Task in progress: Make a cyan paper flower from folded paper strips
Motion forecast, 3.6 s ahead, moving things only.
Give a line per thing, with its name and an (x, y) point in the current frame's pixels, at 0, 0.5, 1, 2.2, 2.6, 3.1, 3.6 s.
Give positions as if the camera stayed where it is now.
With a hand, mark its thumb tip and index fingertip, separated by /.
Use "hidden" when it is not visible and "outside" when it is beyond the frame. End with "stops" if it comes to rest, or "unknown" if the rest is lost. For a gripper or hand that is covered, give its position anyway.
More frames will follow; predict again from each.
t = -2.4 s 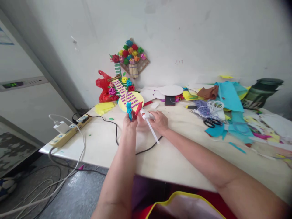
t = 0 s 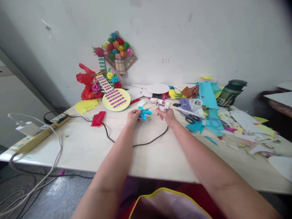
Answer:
white hot glue gun: (162, 103) (158, 108) (156, 109) (156, 109) (156, 109) (160, 105) (167, 104)
cyan paper flower on a stick: (144, 113) (144, 113) (142, 113) (143, 113) (142, 113) (143, 112) (135, 108)
left hand: (143, 109)/(142, 112) (142, 109)/(142, 112) (141, 108)/(141, 112) (141, 109)/(142, 113) (141, 108)/(141, 113) (141, 109)/(141, 112) (132, 107)/(133, 108)
right hand: (157, 109)/(157, 110) (154, 113)/(156, 116) (153, 114)/(157, 119) (152, 114)/(156, 117) (152, 114)/(156, 117) (158, 109)/(158, 114) (161, 108)/(163, 108)

